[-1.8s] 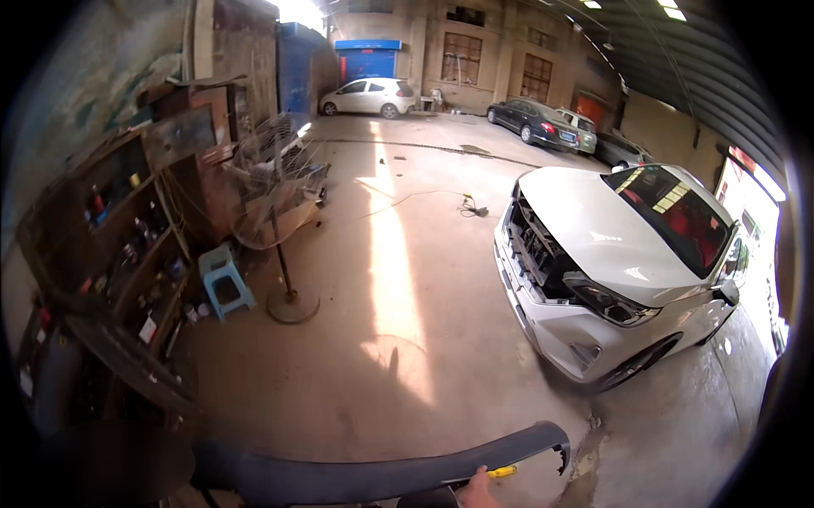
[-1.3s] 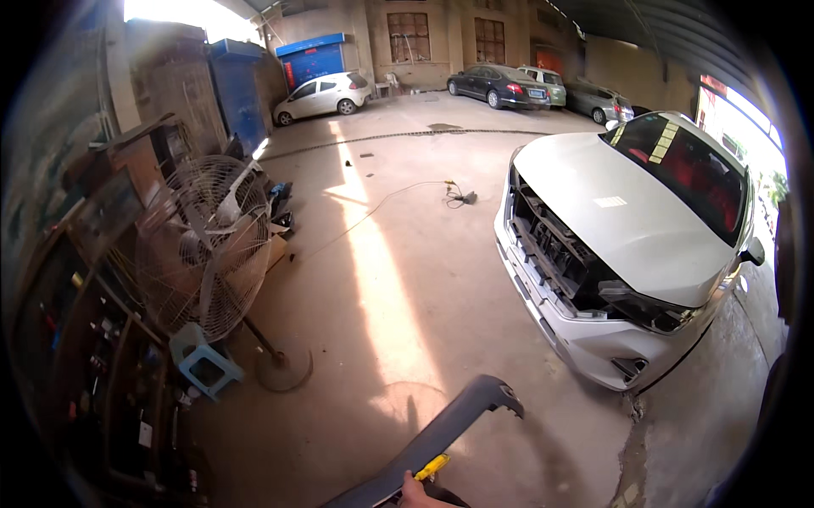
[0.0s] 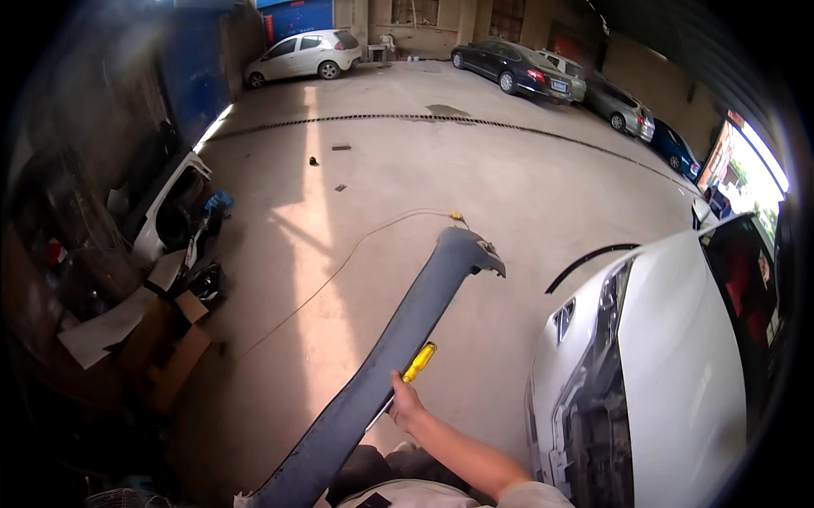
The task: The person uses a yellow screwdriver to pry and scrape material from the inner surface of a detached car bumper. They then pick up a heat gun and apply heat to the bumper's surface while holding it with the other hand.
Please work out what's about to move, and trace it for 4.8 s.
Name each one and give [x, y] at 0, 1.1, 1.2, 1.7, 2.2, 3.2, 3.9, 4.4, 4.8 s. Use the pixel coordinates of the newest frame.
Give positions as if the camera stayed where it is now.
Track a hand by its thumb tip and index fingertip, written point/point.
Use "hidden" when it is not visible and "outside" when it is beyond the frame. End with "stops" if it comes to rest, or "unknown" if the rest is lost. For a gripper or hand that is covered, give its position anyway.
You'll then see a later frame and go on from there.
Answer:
long gray plastic car bumper: [378, 375] [450, 194] [452, 190] [481, 194] [509, 223] [502, 214] [507, 220] [506, 225] [517, 236]
yellow-handled screwdriver: [408, 376] [492, 197] [493, 196] [522, 195] [543, 224] [459, 259] [444, 245] stops
left hand: [297, 478]/[296, 470] [347, 230]/[341, 227] [352, 222]/[344, 219] [420, 190]/[417, 184] [458, 210]/[458, 204] [459, 210]/[459, 208] [454, 211]/[455, 208] [447, 214]/[447, 213] [460, 220]/[460, 219]
right hand: [392, 373]/[379, 377] [486, 193]/[480, 196] [488, 191]/[482, 194] [523, 194]/[522, 198] [546, 224]/[545, 225] [455, 261]/[456, 264] [453, 246]/[455, 250] [510, 215]/[511, 221] [523, 224]/[523, 230]

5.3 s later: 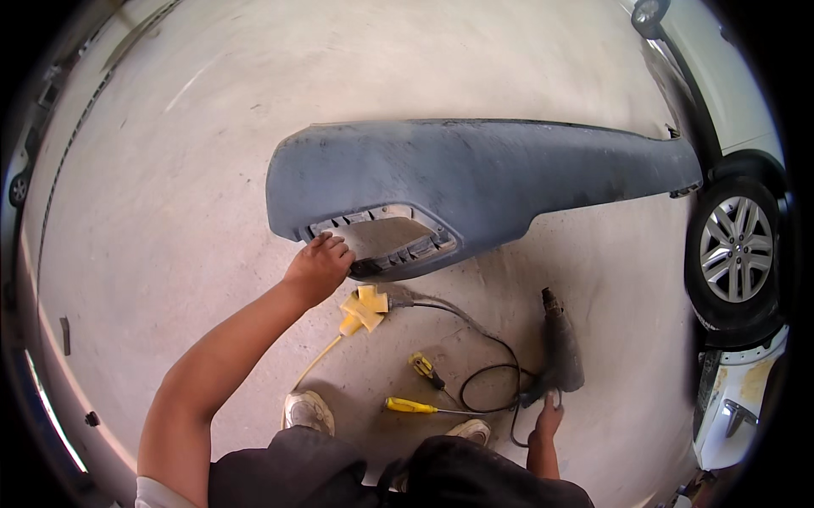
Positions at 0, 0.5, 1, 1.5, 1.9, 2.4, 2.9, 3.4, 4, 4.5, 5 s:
long gray plastic car bumper: [528, 165] [527, 167] [527, 167] [527, 167] [522, 169] [510, 168] [510, 168] [510, 168] [521, 168] [529, 151] [497, 125]
gray corded heat gun: [562, 348] [567, 342] [649, 362] [584, 402] [558, 419] [573, 397] [566, 399] [546, 409] [468, 422] [403, 419] [385, 396]
left hand: [342, 269]/[346, 258] [306, 325]/[309, 304] [345, 323]/[338, 292] [325, 305]/[313, 282] [331, 246]/[328, 246] [387, 244]/[373, 172] [361, 253]/[340, 189] [325, 295]/[325, 256] [330, 250]/[336, 256] [315, 232]/[330, 236] [314, 225]/[329, 237]
right hand: [550, 392]/[554, 400] [557, 366]/[552, 372] [625, 399]/[622, 380] [572, 444]/[574, 430] [541, 459]/[545, 440] [555, 441]/[556, 429] [548, 441]/[550, 428] [527, 431]/[530, 415] [488, 451]/[494, 425] [427, 452]/[431, 426] [399, 432]/[409, 403]

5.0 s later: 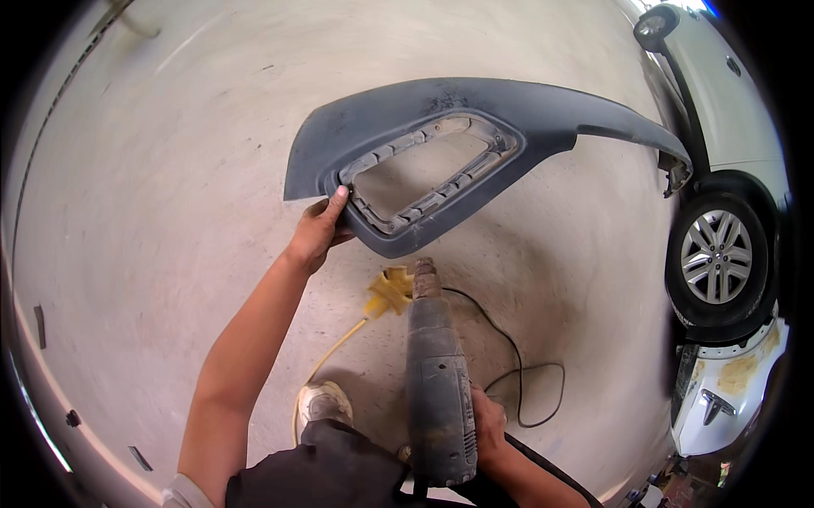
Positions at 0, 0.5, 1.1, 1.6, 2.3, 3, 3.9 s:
long gray plastic car bumper: [566, 112] [527, 74] [541, 72] [541, 72] [541, 72] [545, 75] [585, 148]
gray corded heat gun: [439, 381] [461, 366] [441, 356] [466, 347] [490, 346] [558, 309] [580, 311]
left hand: [343, 187]/[349, 205] [342, 180]/[348, 195] [330, 216]/[336, 222] [282, 265]/[259, 246] [291, 261]/[264, 237] [330, 206]/[348, 156] [330, 207]/[352, 192]
right hand: [442, 419]/[455, 387] [474, 382]/[457, 378] [452, 377]/[444, 372] [480, 367]/[461, 367] [491, 393]/[493, 365] [551, 355]/[537, 333] [573, 381]/[562, 345]

